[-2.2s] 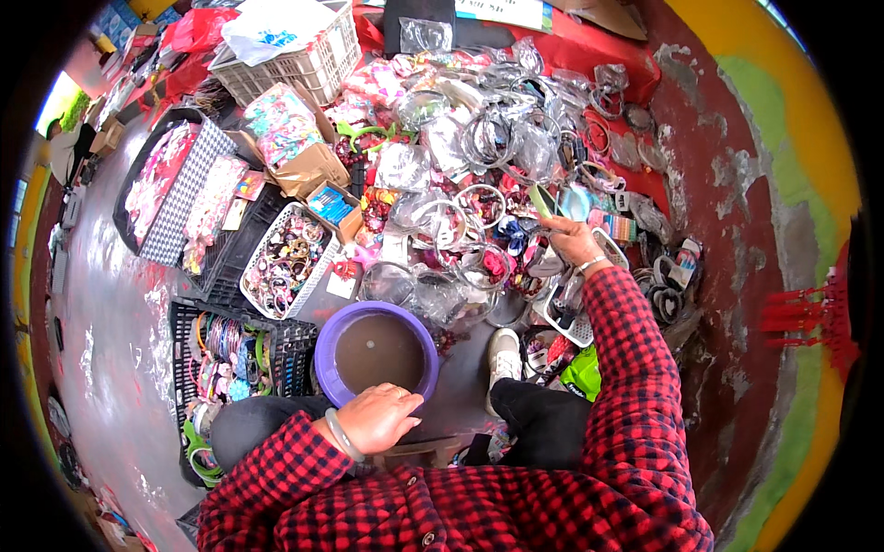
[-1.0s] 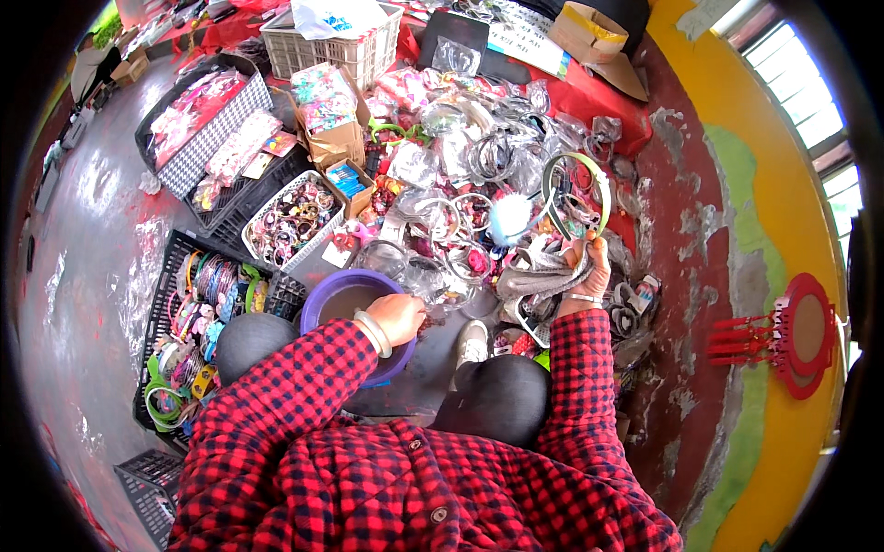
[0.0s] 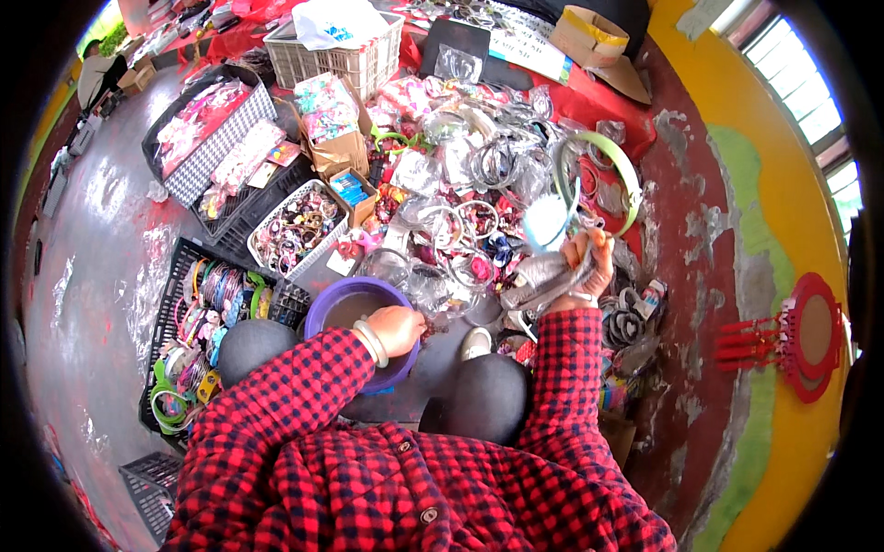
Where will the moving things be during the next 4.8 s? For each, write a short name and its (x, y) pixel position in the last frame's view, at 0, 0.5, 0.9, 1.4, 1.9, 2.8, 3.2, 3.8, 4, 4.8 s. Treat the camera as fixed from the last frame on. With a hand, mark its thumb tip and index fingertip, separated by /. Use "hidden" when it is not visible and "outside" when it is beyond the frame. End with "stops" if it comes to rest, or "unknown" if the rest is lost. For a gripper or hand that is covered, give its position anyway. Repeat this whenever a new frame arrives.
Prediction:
light green headband: (599, 178) (597, 174) (591, 178) (541, 183) (487, 226) (517, 234) (542, 223) (504, 231) (511, 225) (402, 241)
gray cleaning cloth: (541, 280) (542, 275) (542, 275) (527, 287) (511, 300) (526, 301) (530, 303) (517, 303) (530, 299) (505, 209)
thin headband with blue pompom: (546, 221) (546, 223) (527, 227) (509, 255) (467, 257) (488, 266) (515, 283) hidden hidden (469, 248)
left hand: (421, 329)/(418, 327) (419, 333)/(417, 329) (420, 324)/(418, 321) (468, 272)/(469, 235) (484, 295)/(488, 294) (484, 287)/(494, 281) (491, 283)/(502, 277) (490, 268)/(496, 239) (472, 216)/(493, 201) (377, 199)/(425, 209)
right hand: (606, 246)/(603, 253) (600, 240)/(599, 246) (598, 240)/(599, 246) (579, 248)/(573, 253) (529, 252)/(530, 251) (553, 258)/(546, 234) (580, 270)/(578, 273) (558, 269)/(556, 277) (559, 264)/(556, 272) (521, 208)/(536, 177)

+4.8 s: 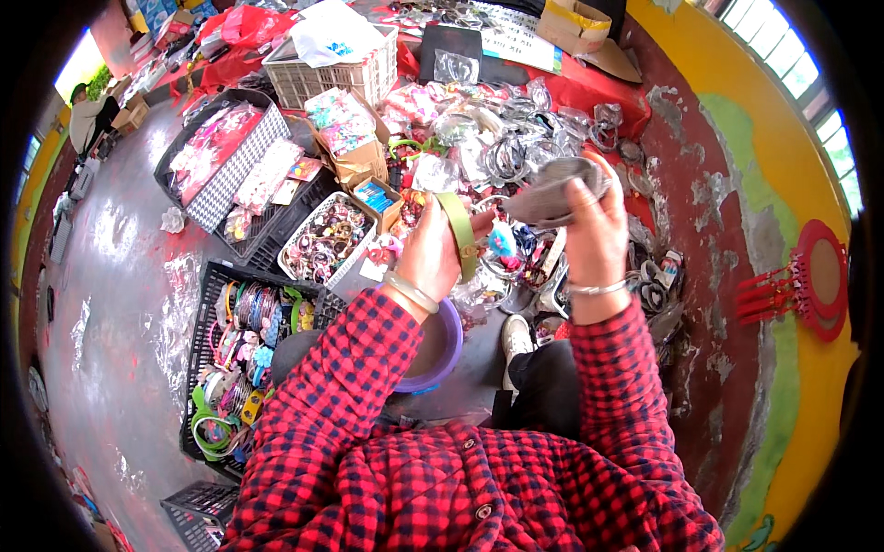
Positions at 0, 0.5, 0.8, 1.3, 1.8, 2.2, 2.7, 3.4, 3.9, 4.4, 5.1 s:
light green headband: (459, 232) (444, 235) (500, 262) (477, 212) (497, 261) (457, 216) (493, 260) hidden hidden (511, 256) (469, 271)
gray cleaning cloth: (552, 193) (465, 250) (513, 266) (457, 252) (487, 246) (458, 244) (493, 238) (484, 233) (458, 251) (519, 223) (459, 219)
left hand: (433, 195)/(475, 201) (448, 218)/(488, 229) (466, 233)/(514, 261) (477, 261)/(487, 244) (491, 301)/(496, 295) (471, 264)/(481, 248) (487, 304)/(493, 295) (480, 263)/(488, 248) (469, 253)/(481, 241) (497, 293)/(506, 285) (434, 215)/(480, 218)
right hand: (567, 191)/(575, 163) (459, 253)/(462, 223) (514, 211)/(502, 215) (471, 250)/(467, 221) (510, 211)/(497, 211) (462, 256)/(465, 225) (520, 210)/(510, 207) (486, 239)/(493, 211) (469, 256)/(473, 227) (537, 202)/(531, 195) (468, 234)/(461, 215)

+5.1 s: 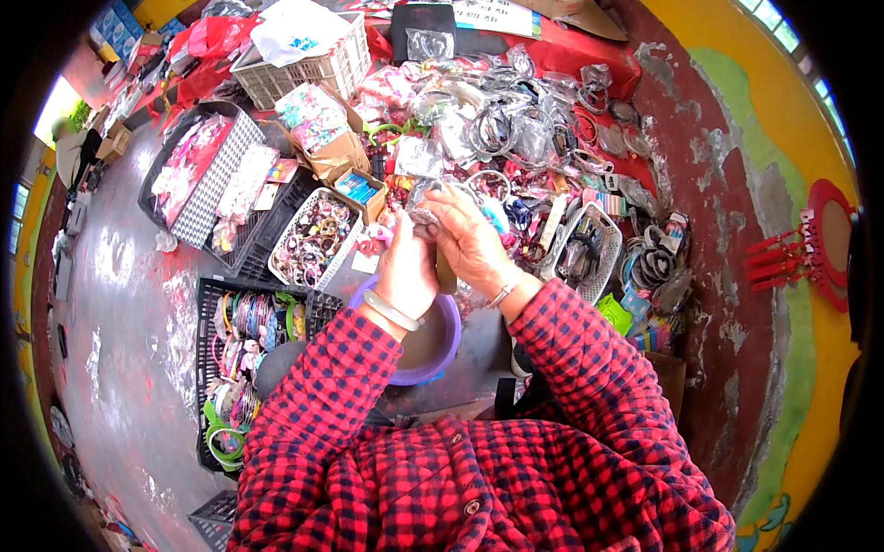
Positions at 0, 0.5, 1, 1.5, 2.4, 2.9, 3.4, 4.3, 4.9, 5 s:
light green headband: (443, 262) (387, 225) (405, 214) (407, 223) (403, 217) (406, 211) (395, 225) (403, 221) stops
gray cleaning cloth: (425, 208) (420, 234) (462, 216) (435, 247) (427, 262) (429, 273) (429, 258) (433, 266) (435, 250) (435, 258)
left hand: (398, 208)/(450, 203) (373, 205)/(388, 201) (392, 204)/(400, 191) (390, 207)/(405, 203) (382, 200)/(399, 196) (392, 195)/(417, 203) (372, 189)/(399, 191) (375, 201)/(397, 193) (375, 203)/(394, 197) (381, 208)/(400, 203)
right hand: (439, 223)/(426, 204) (446, 218)/(435, 201) (476, 200)/(465, 192) (426, 237)/(437, 223) (417, 252)/(417, 248) (425, 250)/(424, 244) (423, 255)/(421, 251) (430, 237)/(430, 228) (436, 230)/(434, 230) (434, 226)/(434, 229)

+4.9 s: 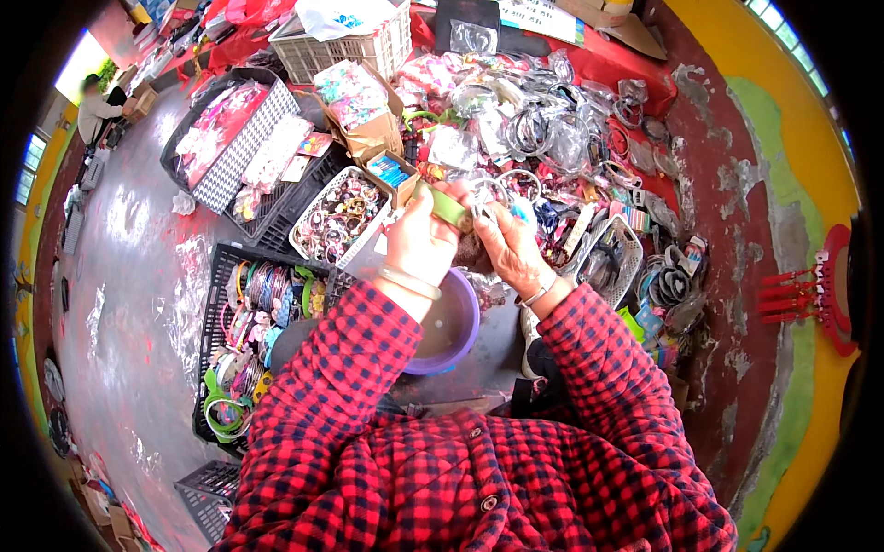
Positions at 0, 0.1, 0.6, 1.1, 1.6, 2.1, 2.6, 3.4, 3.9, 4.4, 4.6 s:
light green headband: (449, 210) (447, 211) (454, 202) (460, 218) (452, 210) (468, 214) (462, 219) (455, 208) (385, 172) (418, 202) (437, 195)
gray cleaning cloth: (475, 241) (474, 249) (487, 251) (487, 246) (485, 228) (517, 242) (490, 258) (486, 248) (518, 245) (511, 191) (443, 223)
left hand: (418, 187)/(438, 183) (423, 193)/(443, 189) (412, 180)/(439, 176) (460, 211)/(483, 221) (449, 203)/(468, 207) (439, 194)/(462, 200) (448, 207)/(465, 210) (430, 191)/(447, 192) (321, 154)/(340, 147) (387, 162)/(418, 160) (416, 183)/(464, 180)
right hand: (480, 221)/(476, 221) (478, 216)/(475, 220) (496, 209)/(491, 218) (502, 198)/(500, 211) (499, 205)/(497, 202) (551, 183)/(526, 188) (499, 199)/(495, 215) (491, 206)/(492, 219) (554, 184)/(532, 193) (534, 177)/(545, 156) (459, 234)/(453, 209)

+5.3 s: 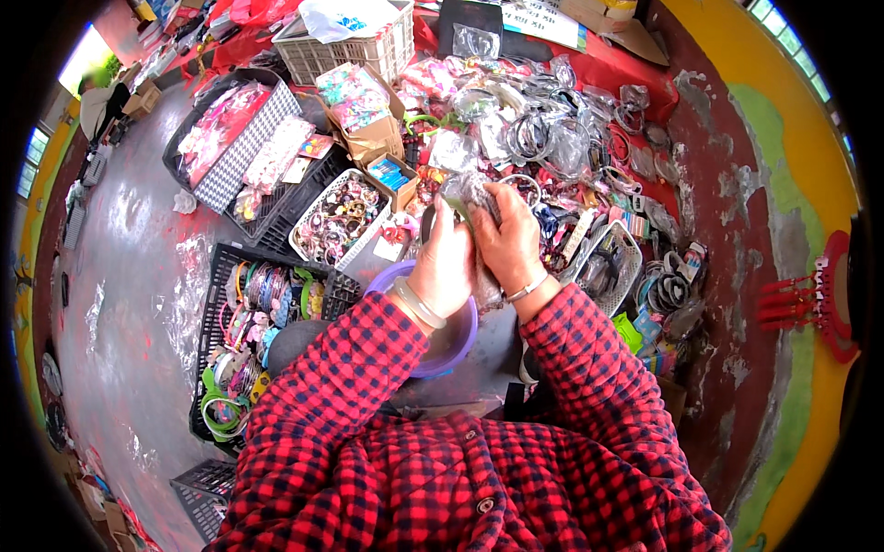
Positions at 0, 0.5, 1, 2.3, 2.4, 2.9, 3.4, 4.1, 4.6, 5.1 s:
light green headband: (447, 208) (441, 209) (466, 223) (452, 201) (465, 204) (511, 244) (501, 205) (487, 226) (517, 229) (502, 229)
gray cleaning cloth: (475, 221) (479, 226) (527, 204) (549, 207) (554, 205) (523, 194) (489, 234) (532, 221) (543, 221) (519, 202)
left hand: (438, 201)/(493, 208) (425, 201)/(481, 207) (433, 186)/(472, 182) (467, 209)/(476, 200) (484, 226)/(486, 213) (494, 281)/(499, 263) (487, 269)/(488, 258) (491, 233)/(504, 229) (505, 256)/(520, 251) (498, 251)/(505, 259)
right hand: (478, 211)/(486, 189) (477, 215)/(487, 197) (556, 169)/(538, 158) (572, 169)/(564, 166) (574, 171)/(568, 159) (526, 194)/(533, 182) (481, 242)/(486, 231) (542, 183)/(536, 177) (545, 180)/(541, 172) (520, 201)/(525, 191)

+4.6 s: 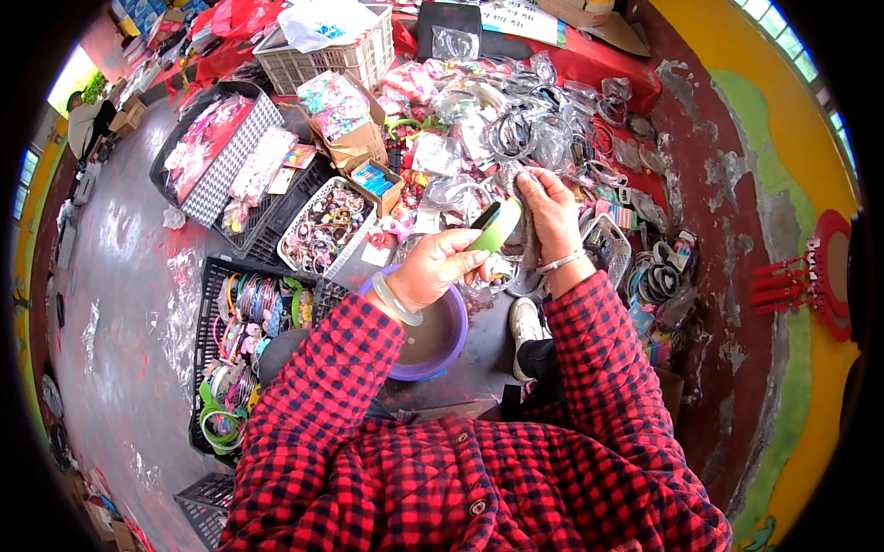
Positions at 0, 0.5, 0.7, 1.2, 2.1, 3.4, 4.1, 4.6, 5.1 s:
light green headband: (495, 228) (481, 228) (476, 227) (490, 226) (481, 229) (462, 235) (446, 252) (406, 214) (410, 210)
gray cleaning cloth: (522, 218) (496, 200) (490, 196) (515, 201) (500, 202) (472, 206) (438, 208) (500, 217) (446, 256)
left hand: (484, 255)/(500, 249) (478, 251)/(485, 258) (473, 246)/(482, 253) (478, 255)/(490, 258) (471, 258)/(482, 255) (455, 238)/(472, 242) (405, 194)/(437, 187) (373, 183)/(390, 174) (380, 180)/(404, 180)
right hand: (522, 176)/(518, 169) (496, 199)/(501, 189) (493, 196)/(499, 186) (513, 183)/(516, 184) (504, 191)/(506, 191) (498, 211)/(490, 192) (458, 226)/(441, 210) (509, 191)/(497, 179) (442, 248)/(433, 220)

